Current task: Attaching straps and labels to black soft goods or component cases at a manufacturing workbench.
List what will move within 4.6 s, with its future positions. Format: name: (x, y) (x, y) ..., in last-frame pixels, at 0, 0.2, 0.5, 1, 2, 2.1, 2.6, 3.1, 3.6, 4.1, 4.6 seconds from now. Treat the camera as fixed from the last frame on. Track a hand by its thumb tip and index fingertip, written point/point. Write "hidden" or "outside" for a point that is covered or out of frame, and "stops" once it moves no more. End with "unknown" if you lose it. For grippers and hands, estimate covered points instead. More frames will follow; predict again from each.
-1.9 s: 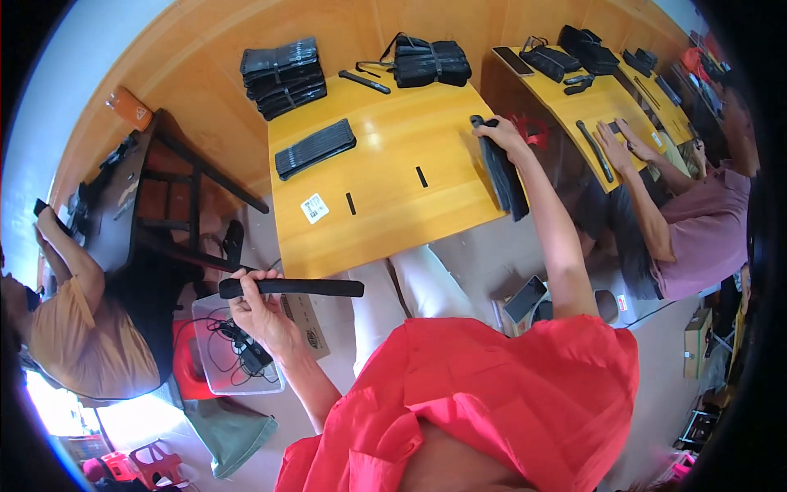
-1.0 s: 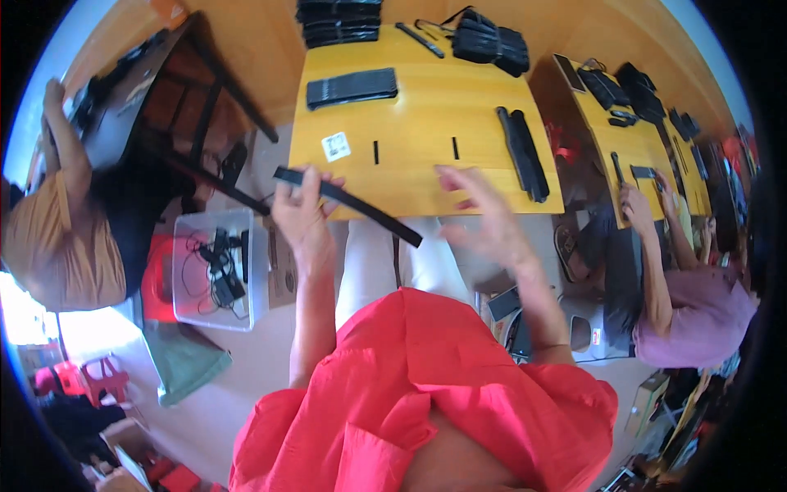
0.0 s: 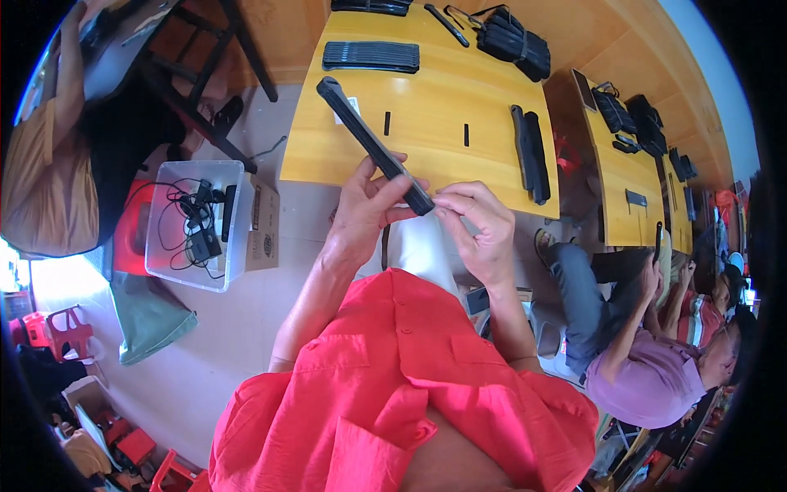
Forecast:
stack of black hook-and-loop straps: (374, 146) (381, 146) (384, 145) (385, 141) (402, 169) (411, 168) (445, 158) (420, 207) (274, 139) (309, 143) (310, 137)
black strap with white logo: hidden hidden hidden hidden hidden hidden hidden (507, 175) (578, 143) (508, 168) (488, 191)
left hand: (401, 173)/(401, 156) (420, 191)/(407, 159) (425, 193)/(408, 161) (427, 192)/(411, 158) (436, 199)/(399, 207) (448, 209)/(400, 217) (438, 192)/(424, 209) (408, 205)/(404, 230) (258, 176)/(271, 194) (310, 173)/(319, 194) (364, 162)/(355, 139)
right hand: (442, 210)/(440, 199) (444, 212)/(443, 202) (446, 212)/(444, 204) (443, 210)/(444, 202) (443, 201)/(442, 199) (442, 208)/(441, 208) (458, 192)/(451, 194) (554, 155)/(544, 170) (601, 164)/(589, 172) (562, 180)/(555, 170) (499, 193)/(490, 181)

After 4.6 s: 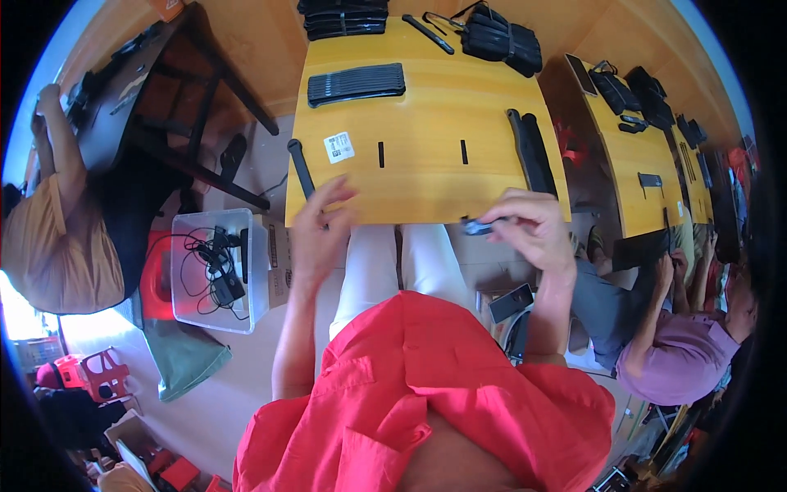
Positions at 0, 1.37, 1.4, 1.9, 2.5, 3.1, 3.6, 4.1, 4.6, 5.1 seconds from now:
stack of black hook-and-loop straps: (305, 180) (305, 180) (305, 180) (305, 180) (305, 180) (305, 180) (305, 180) (307, 191) (340, 187) (356, 191)
black strap with white logo: (482, 225) (419, 143) stops
left hand: (357, 208)/(346, 185) (377, 142)/(370, 143) (376, 142)/(370, 143) (375, 142)/(370, 142) (376, 141)/(369, 140) (379, 140)/(372, 141) (307, 200)/(305, 195) (307, 245)/(308, 239) (374, 213)/(384, 209) (395, 219)/(398, 212)
right hand: (495, 222)/(485, 211) (463, 143)/(461, 141) (463, 143)/(461, 141) (463, 142)/(462, 140) (462, 142)/(463, 139) (464, 137)/(463, 138) (416, 182)/(416, 176) (331, 218)/(334, 208) (397, 234)/(392, 214) (423, 244)/(420, 236)

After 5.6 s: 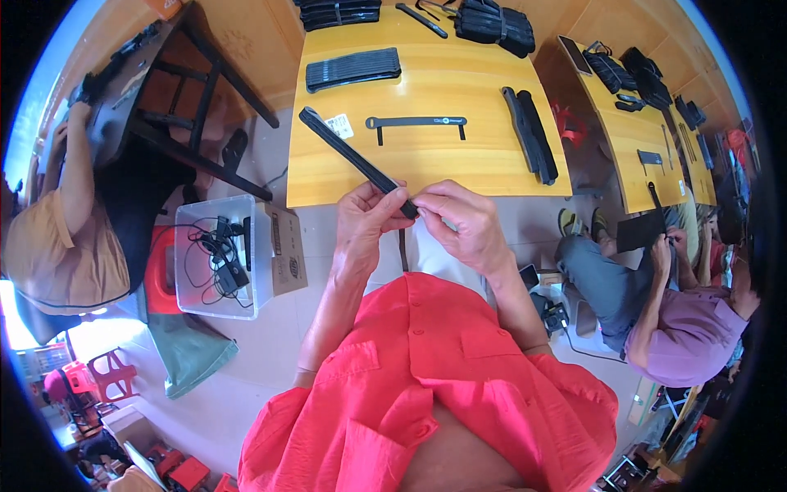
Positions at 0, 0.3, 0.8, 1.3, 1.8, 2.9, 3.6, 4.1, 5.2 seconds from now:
stack of black hook-and-loop straps: (358, 161) (355, 164) (356, 163) (371, 162) (382, 170) (402, 163) (408, 170) (399, 225) (320, 159)
black strap with white logo: hidden hidden hidden hidden hidden hidden hidden (528, 184) (502, 211)
left hand: (399, 189)/(400, 185) (401, 190)/(401, 184) (404, 191)/(404, 186) (407, 192)/(408, 185) (419, 202)/(395, 218) (404, 197)/(400, 216) (401, 204)/(405, 225) (328, 237)/(315, 268) (318, 194)/(326, 222)
right hand: (426, 209)/(420, 200) (428, 202)/(423, 195) (429, 201)/(427, 196) (428, 203)/(423, 201) (424, 197)/(422, 200) (417, 199)/(412, 198) (408, 213)/(413, 212) (577, 159)/(571, 168) (544, 210)/(539, 204)

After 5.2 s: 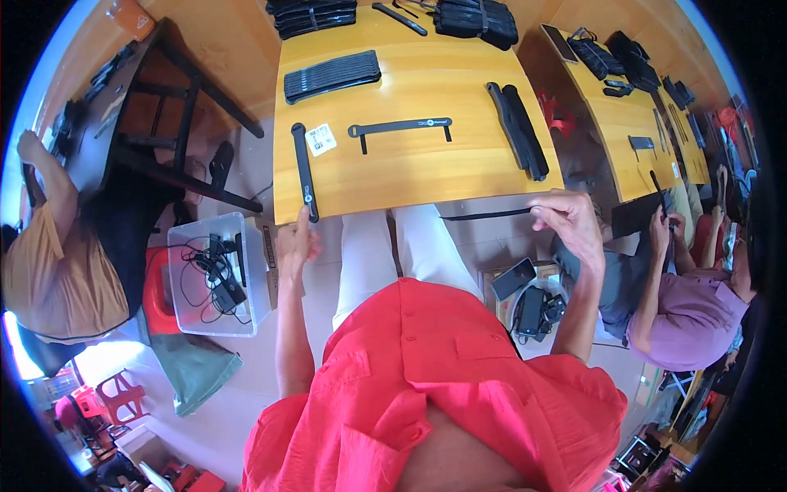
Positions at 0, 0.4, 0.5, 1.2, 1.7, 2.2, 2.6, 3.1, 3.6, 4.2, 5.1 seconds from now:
black strap with white logo: (492, 214) (426, 228) (431, 209) (402, 141) stops
left hand: (305, 209)/(316, 235) (423, 225)/(419, 190) (420, 229)/(421, 209) (351, 147)/(352, 148) (352, 141)/(351, 141) stops
right hand: (535, 210)/(530, 204) (448, 225)/(442, 214) (457, 207)/(451, 191) (457, 134)/(455, 131) (455, 132)/(455, 127) (457, 132)/(458, 128) stops

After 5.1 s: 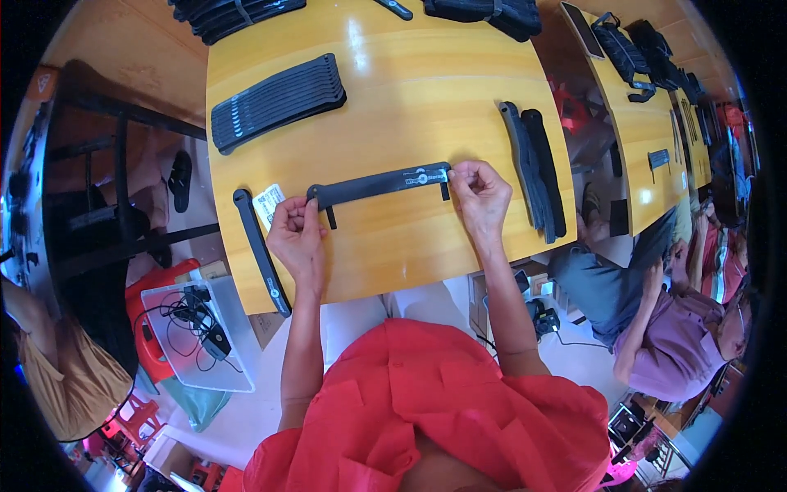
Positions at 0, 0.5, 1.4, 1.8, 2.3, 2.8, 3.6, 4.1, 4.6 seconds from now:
black strap with white logo: (380, 184) (381, 185) (382, 184) (378, 181) (380, 168) (377, 160) (376, 163) (386, 173) (379, 189)
left hand: (312, 200)/(309, 200) (312, 200)/(309, 199) (313, 199)/(311, 199) (313, 194)/(309, 197) (307, 183)/(305, 186) (297, 176)/(298, 177) (385, 198)/(363, 156) (373, 209)/(333, 171) (315, 267)/(294, 256)
right hand: (453, 171)/(455, 169) (452, 172)/(454, 170) (453, 173)/(456, 172) (453, 170)/(454, 168) (451, 154)/(450, 155) (458, 144)/(451, 150) (397, 198)/(395, 157) (424, 198)/(438, 157) (448, 179)/(455, 161)

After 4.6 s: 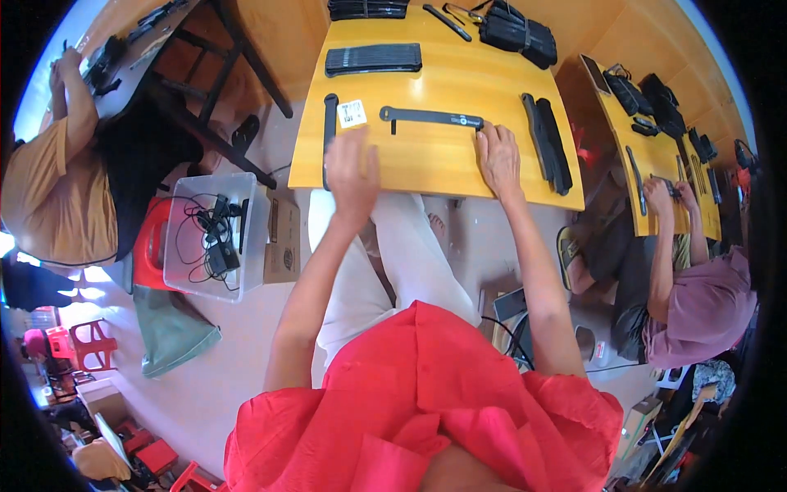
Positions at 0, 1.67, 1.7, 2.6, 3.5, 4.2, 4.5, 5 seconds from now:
stack of black hook-and-loop straps: (330, 138) (233, 158) (238, 155) (407, 124) (396, 124) (410, 123) (403, 112) (399, 121)
left hand: (372, 149)/(363, 130) (232, 180)/(258, 161) (238, 180)/(265, 160) (423, 149)/(427, 141) (432, 159)/(425, 147) (454, 167)/(444, 150) (444, 154)/(437, 138) (427, 154)/(429, 144)
right hand: (480, 135)/(486, 126) (479, 133)/(480, 130) (479, 133)/(481, 131) (485, 143)/(486, 138) (449, 174)/(444, 165) (471, 183)/(470, 176) (460, 162)/(458, 157) (440, 165)/(438, 156)

